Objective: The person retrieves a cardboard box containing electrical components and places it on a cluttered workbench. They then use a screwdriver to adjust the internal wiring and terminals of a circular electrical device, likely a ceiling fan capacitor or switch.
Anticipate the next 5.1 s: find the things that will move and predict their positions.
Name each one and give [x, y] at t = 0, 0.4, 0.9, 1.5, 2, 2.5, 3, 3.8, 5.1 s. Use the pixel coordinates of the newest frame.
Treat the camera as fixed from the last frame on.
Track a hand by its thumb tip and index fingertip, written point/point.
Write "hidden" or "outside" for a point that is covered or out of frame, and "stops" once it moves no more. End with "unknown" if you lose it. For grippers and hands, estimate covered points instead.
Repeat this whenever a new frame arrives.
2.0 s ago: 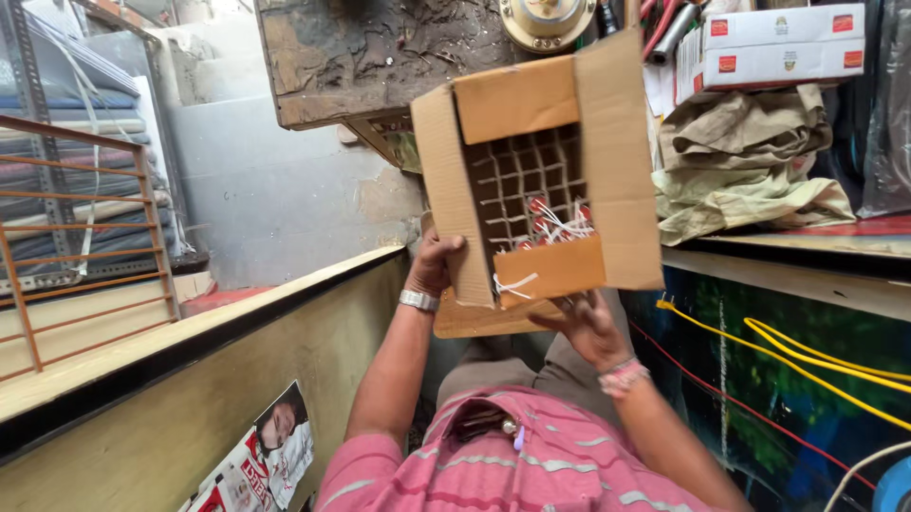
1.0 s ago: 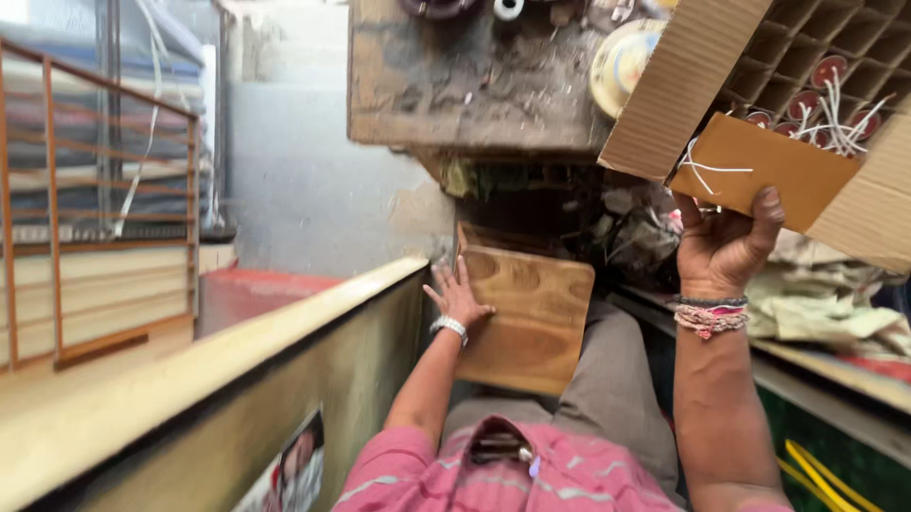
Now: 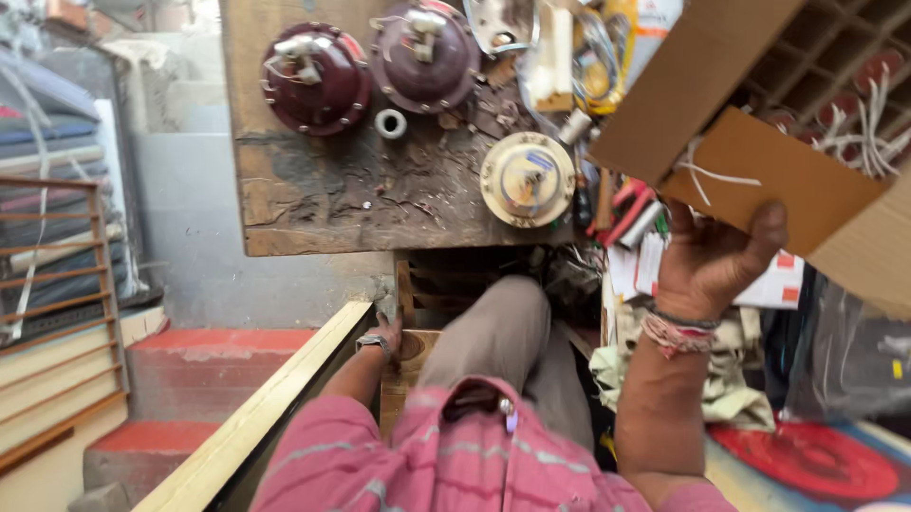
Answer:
brown cardboard box with dividers: [811, 100] [778, 262] [656, 233] [345, 231] [336, 254] [334, 245] [333, 252] [331, 255] [327, 273]
small white cylindrical capacitor with wires: hidden hidden hidden hidden hidden hidden hidden [412, 255] [486, 180]
left hand: [420, 350]/[398, 302] [421, 307]/[431, 263] [406, 296]/[440, 248] [357, 357]/[364, 333] [396, 260]/[386, 256] [375, 235]/[375, 204] [387, 253]/[378, 218] [399, 267]/[409, 233] [478, 185]/[480, 194]
right hand: [780, 215]/[762, 167] [711, 332]/[717, 286] [619, 303]/[624, 264] [428, 273]/[439, 235] [416, 258]/[450, 229] [383, 281]/[377, 262] [423, 272]/[423, 271] [438, 279]/[435, 274] [506, 176]/[512, 158]

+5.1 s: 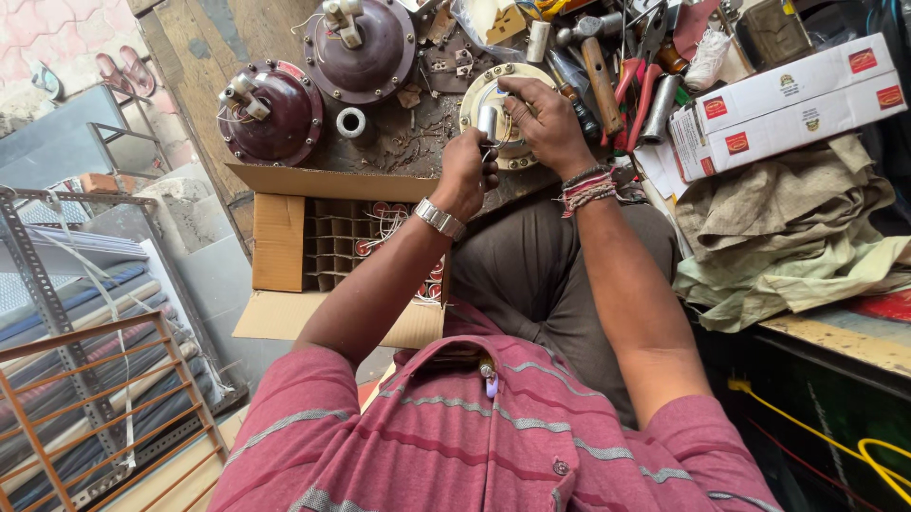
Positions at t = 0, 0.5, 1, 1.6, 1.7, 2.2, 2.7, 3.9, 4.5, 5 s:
small white cylindrical capacitor with wires: [487, 121] [490, 114] [491, 114] [496, 106] [497, 105] [497, 104] [494, 109] [487, 113] stops
left hand: [481, 133]/[488, 142] [483, 118]/[485, 131] [480, 111]/[481, 130] [484, 108]/[492, 123] [490, 104]/[493, 119] [494, 106]/[494, 109] [503, 115]/[482, 100] [498, 163]/[500, 154] [517, 149]/[521, 137] [514, 158]/[523, 145]
right hand: [503, 99]/[501, 79] [502, 107]/[499, 83] [504, 111]/[496, 88] [511, 112]/[503, 77] [509, 110]/[502, 77] [528, 118]/[534, 78] [504, 173]/[512, 168] [541, 148]/[544, 152] [533, 156]/[536, 145] [536, 155]/[532, 142]

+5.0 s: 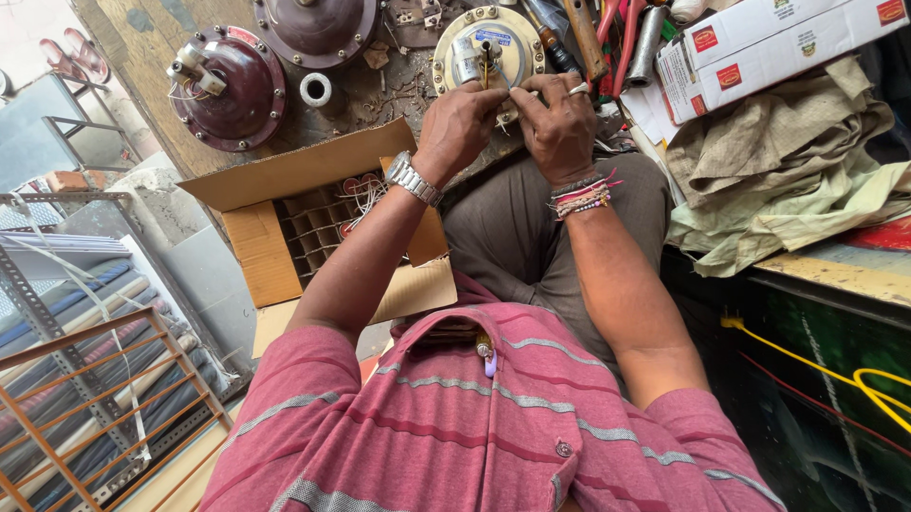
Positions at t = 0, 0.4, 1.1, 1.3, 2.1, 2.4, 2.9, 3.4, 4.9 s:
left hand: [498, 110]/[506, 95] [496, 106]/[492, 104] [486, 98]/[488, 90] [487, 104]/[491, 92] [491, 109]/[502, 95] [491, 110]/[500, 94] [492, 108]/[500, 92] [492, 107]/[500, 90] [455, 101]/[461, 85]
right hand: [520, 105]/[515, 91] [508, 113]/[513, 80] [537, 85]/[544, 78] [509, 105]/[518, 73] [506, 100]/[519, 97] [518, 88]/[512, 106] [507, 91]/[508, 103] [503, 93]/[505, 106] [504, 102]/[506, 107]

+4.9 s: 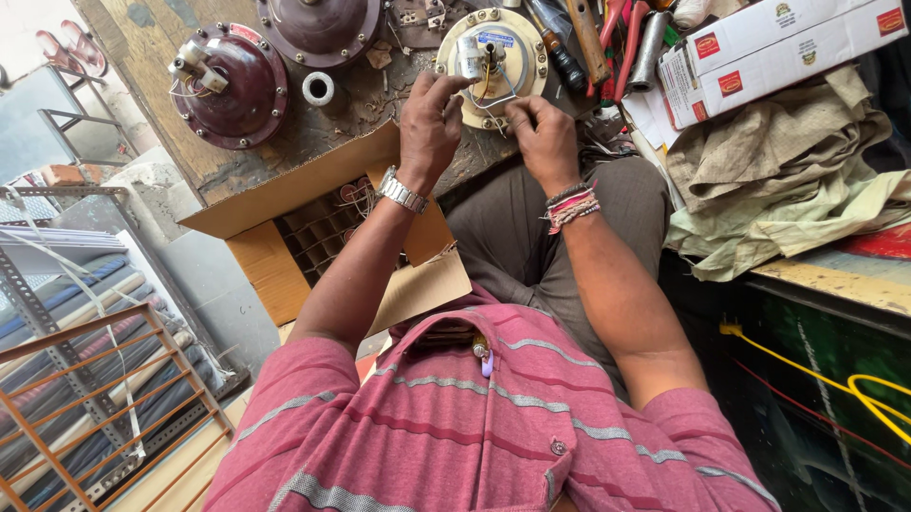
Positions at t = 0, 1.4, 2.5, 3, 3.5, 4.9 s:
left hand: [459, 101]/[466, 85] [468, 114]/[481, 109] [493, 69]/[486, 68] [503, 93]/[499, 86] [499, 90]/[500, 72] [501, 82]/[501, 72]
right hand: [508, 103]/[509, 108] [529, 68]/[530, 66] [523, 107]/[521, 91] [520, 87]/[516, 73] [513, 102]/[513, 85] [550, 55]/[545, 54]

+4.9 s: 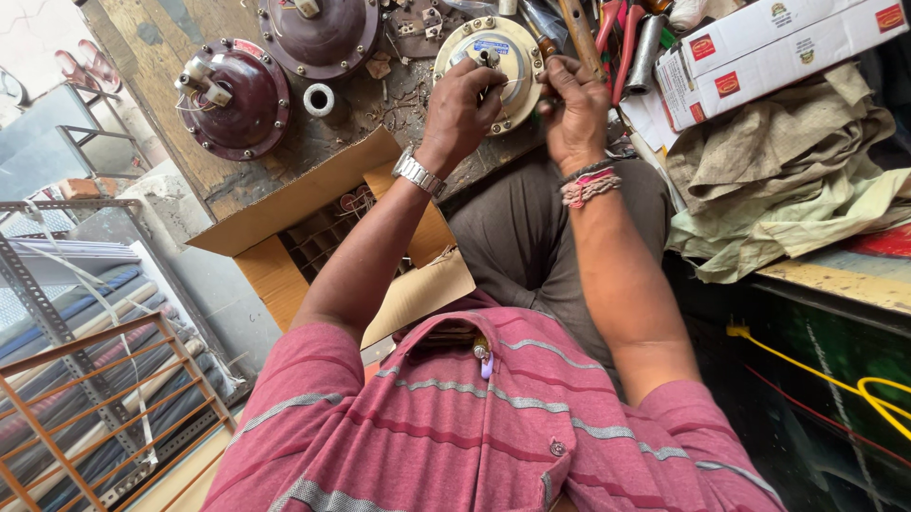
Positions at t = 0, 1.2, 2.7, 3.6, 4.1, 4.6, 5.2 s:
left hand: [500, 88]/[500, 78] [506, 94]/[506, 81] [499, 97]/[500, 89] [498, 98]/[502, 89] [498, 99]/[502, 89] [507, 101]/[501, 87] [480, 107]/[469, 76]
right hand: [547, 61]/[543, 59] [520, 80]/[528, 72] [510, 102]/[517, 88] [511, 99]/[516, 93] [514, 105]/[523, 97] [508, 107]/[518, 91] [505, 105]/[517, 108]

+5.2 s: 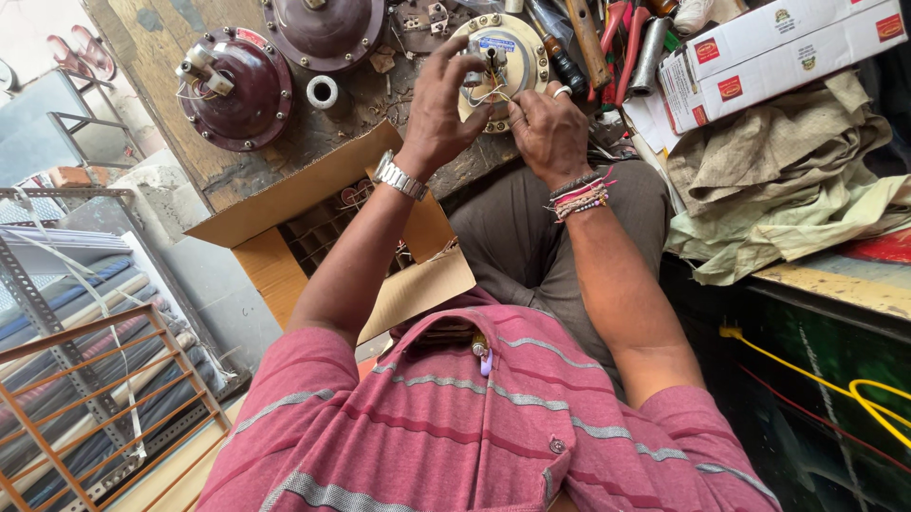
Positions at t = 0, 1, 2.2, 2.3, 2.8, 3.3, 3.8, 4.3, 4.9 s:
green-handled screwdriver: hidden hidden [536, 114] [536, 114] [539, 111] [566, 103] [573, 91] [556, 91] [554, 87]
left hand: [484, 104]/[473, 72] [488, 98]/[497, 91] [486, 100]/[489, 91] [484, 101]/[486, 92] [490, 93]/[492, 83] [498, 72]/[485, 78] [494, 75]/[482, 82] [505, 71]/[491, 78] [500, 67]/[488, 73]
right hand: [508, 102]/[520, 107] [505, 102]/[504, 89] [667, 75]/[691, 41] [662, 86]/[686, 54] [536, 105]/[549, 69] [560, 102]/[578, 88] [569, 97]/[572, 73] [543, 88]/[549, 68] [542, 74]/[544, 74]

